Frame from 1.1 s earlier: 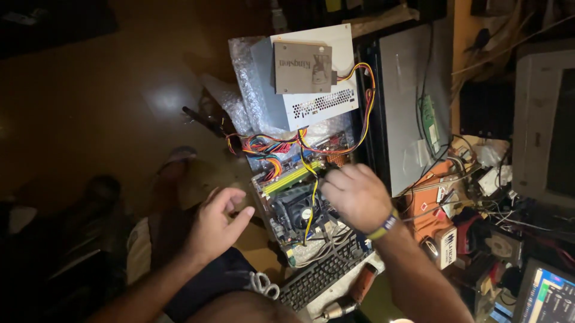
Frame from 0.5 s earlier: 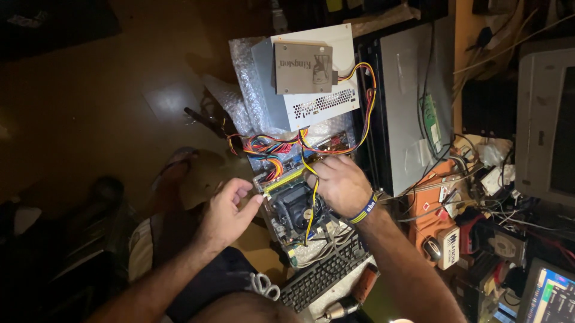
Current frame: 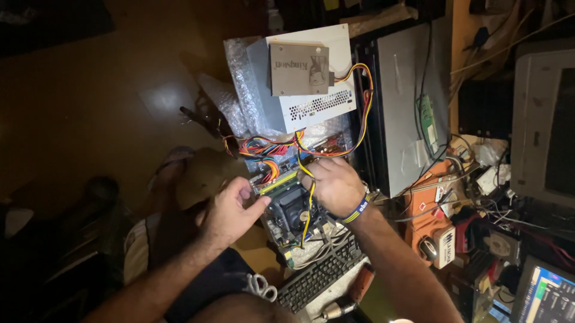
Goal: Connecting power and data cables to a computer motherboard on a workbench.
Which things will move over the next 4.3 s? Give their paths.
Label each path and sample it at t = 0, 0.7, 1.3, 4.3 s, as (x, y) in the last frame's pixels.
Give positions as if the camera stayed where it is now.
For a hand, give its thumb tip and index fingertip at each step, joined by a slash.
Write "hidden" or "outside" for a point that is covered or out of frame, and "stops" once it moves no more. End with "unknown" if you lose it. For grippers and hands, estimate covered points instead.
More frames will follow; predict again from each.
left hand: (265, 202)/(250, 192) (265, 199)/(249, 194) (268, 197)/(249, 195) (192, 79)/(180, 80)
right hand: (303, 180)/(308, 181) (310, 167)/(303, 167) (302, 173)/(306, 165) (327, 236)/(325, 233)

